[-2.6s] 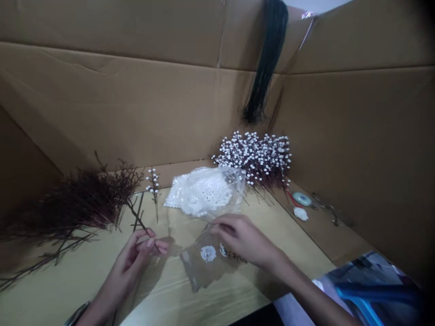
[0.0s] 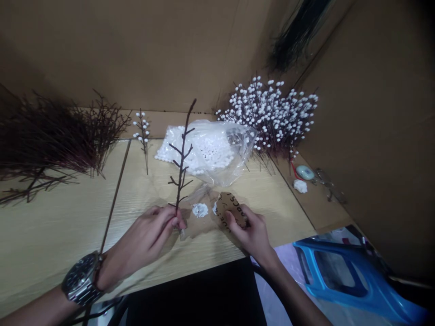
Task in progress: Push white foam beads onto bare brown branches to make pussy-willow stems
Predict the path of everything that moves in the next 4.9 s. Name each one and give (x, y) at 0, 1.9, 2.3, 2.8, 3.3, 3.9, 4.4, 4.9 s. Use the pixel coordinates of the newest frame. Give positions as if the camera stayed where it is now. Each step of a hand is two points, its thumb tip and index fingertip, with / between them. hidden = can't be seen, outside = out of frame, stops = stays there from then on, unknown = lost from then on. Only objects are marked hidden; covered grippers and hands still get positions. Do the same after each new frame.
bare brown branch: (182, 161) hidden (208, 166) (189, 164) (188, 158) (206, 165) (197, 160) (200, 160)
cardboard scrap with black writing: (230, 210) (218, 202) (213, 205) (211, 202) (209, 201) (211, 203) (214, 198) (213, 195)
right hand: (228, 214)/(236, 225) (221, 202)/(214, 187) (214, 203)/(203, 190) (214, 201)/(203, 187) (213, 199)/(200, 186) (215, 199)/(204, 185) stops

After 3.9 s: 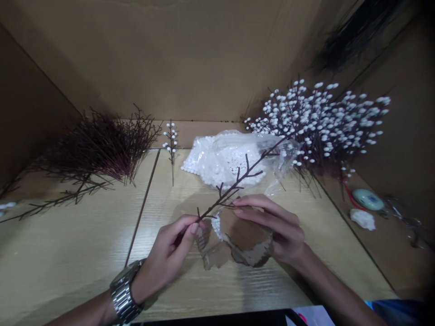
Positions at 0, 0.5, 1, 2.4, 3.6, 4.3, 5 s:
bare brown branch: (237, 183) (227, 177) (231, 177) (215, 173) (227, 212) (226, 183) (231, 188)
cardboard scrap with black writing: (247, 237) (251, 232) (249, 228) (252, 214) (258, 204) (269, 204) (276, 197)
left hand: (196, 226)/(204, 228) (194, 222)/(201, 225) (194, 222)/(201, 225) (195, 214)/(203, 220) (208, 228)/(210, 240) (197, 218)/(202, 233) (200, 221)/(204, 235)
right hand: (250, 229)/(238, 213) (252, 230)/(242, 210) (250, 229)/(238, 210) (247, 220)/(247, 224) (250, 212)/(259, 227) (259, 212)/(269, 230) (264, 206)/(270, 221)

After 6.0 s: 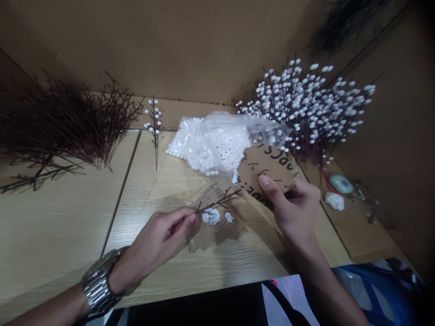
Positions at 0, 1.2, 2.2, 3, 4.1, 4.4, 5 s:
bare brown branch: (219, 202) (219, 178) (220, 186) (219, 192) (219, 170) stops
cardboard scrap with black writing: (268, 172) (278, 171) (296, 166) (282, 167) (283, 167) (282, 163) (284, 164)
left hand: (195, 218)/(194, 230) (186, 209)/(190, 220) (187, 212)/(192, 223) (189, 214)/(192, 226) (183, 204)/(184, 221) stops
right hand: (258, 179)/(262, 192) (268, 181)/(277, 204) (285, 174)/(285, 191) (275, 171)/(278, 193) (274, 172)/(276, 194) (276, 168)/(276, 183) (278, 170)/(273, 182)

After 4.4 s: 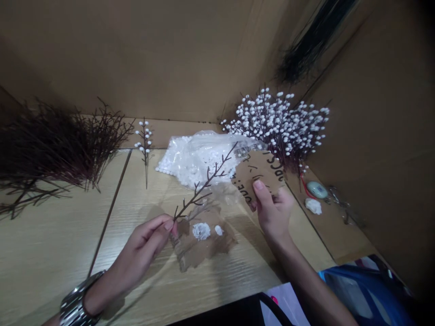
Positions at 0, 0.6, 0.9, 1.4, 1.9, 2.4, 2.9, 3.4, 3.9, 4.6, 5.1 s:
bare brown branch: (206, 184) (206, 184) (206, 185) (207, 185) (214, 193) stops
cardboard scrap with black writing: (260, 177) (262, 178) (266, 177) (261, 178) (265, 183) (273, 183) (278, 187) (267, 188) (274, 188) (268, 183) (301, 187)
left hand: (171, 222)/(173, 240) (173, 221)/(174, 241) (171, 220)/(171, 239) (174, 220)/(171, 242) (175, 225)/(172, 247) (175, 225)/(173, 246) (175, 226)/(174, 245) (176, 225)/(175, 245) (175, 226)/(174, 246) (175, 226)/(175, 246) (177, 226)/(183, 239)
right hand: (255, 182)/(257, 194) (256, 184)/(255, 194) (258, 184)/(255, 198) (252, 184)/(251, 201) (258, 187)/(261, 201) (266, 188)/(270, 209) (265, 194)/(269, 213) (256, 195)/(266, 218) (259, 197)/(269, 218) (261, 188)/(266, 209) (282, 187)/(269, 187)

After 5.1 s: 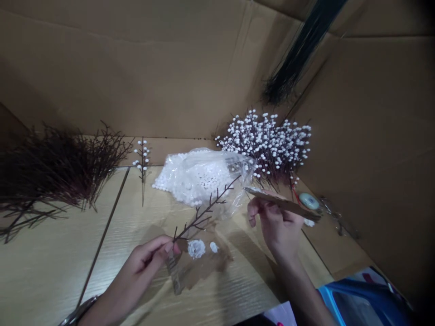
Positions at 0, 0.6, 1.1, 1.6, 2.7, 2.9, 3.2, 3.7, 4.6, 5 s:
bare brown branch: (207, 209) (203, 204) (201, 207) (201, 207) (208, 222) (210, 220) (205, 223) (209, 220) (173, 185) (180, 187)
cardboard scrap with black writing: (282, 203) (260, 187) (253, 186) (252, 187) (267, 190) (273, 190) (257, 195) (270, 194) (250, 220) (230, 244)
left hand: (171, 244)/(177, 257) (168, 241)/(175, 255) (169, 242)/(171, 260) (169, 242)/(169, 261) (174, 250)/(177, 266) (174, 249)/(177, 265) (173, 249)/(177, 263) (173, 249)/(178, 262) (161, 233)/(170, 240) (162, 235)/(170, 239)
right hand: (266, 203)/(255, 203) (254, 196)/(258, 221) (252, 192)/(259, 216) (250, 194)/(258, 219) (262, 192)/(266, 207) (269, 193)/(271, 203) (254, 198)/(263, 215) (265, 199)/(266, 212) (244, 225)/(252, 242) (233, 249)/(243, 272)

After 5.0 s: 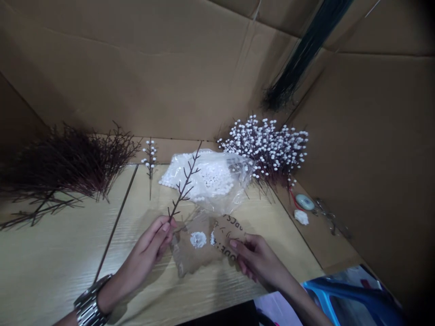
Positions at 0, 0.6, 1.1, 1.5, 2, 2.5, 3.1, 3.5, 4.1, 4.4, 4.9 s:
bare brown branch: (186, 183) (185, 191) (182, 184) (174, 178) (170, 177) (175, 178) (179, 180) (179, 180) (182, 184) stops
white foam bead: hidden hidden hidden (182, 214) (166, 217) (169, 216) (171, 216) (173, 214) (171, 218) stops
left hand: (170, 224)/(176, 229) (169, 223)/(175, 230) (165, 221)/(172, 232) (163, 218)/(169, 229) (163, 214)/(164, 228) (165, 216)/(166, 229) (168, 219)/(170, 230) (168, 219)/(171, 229) (170, 221)/(172, 231) (170, 221)/(170, 235) (171, 222)/(170, 237)
right hand: (232, 239)/(241, 261) (217, 180)/(216, 181) (208, 182)/(205, 185) (181, 217)/(181, 213) (166, 222)/(167, 215) (168, 220)/(170, 217) (171, 219)/(172, 216) (172, 218)/(173, 214) (174, 221)/(168, 216) (176, 222)/(168, 218) (176, 224)/(167, 220)

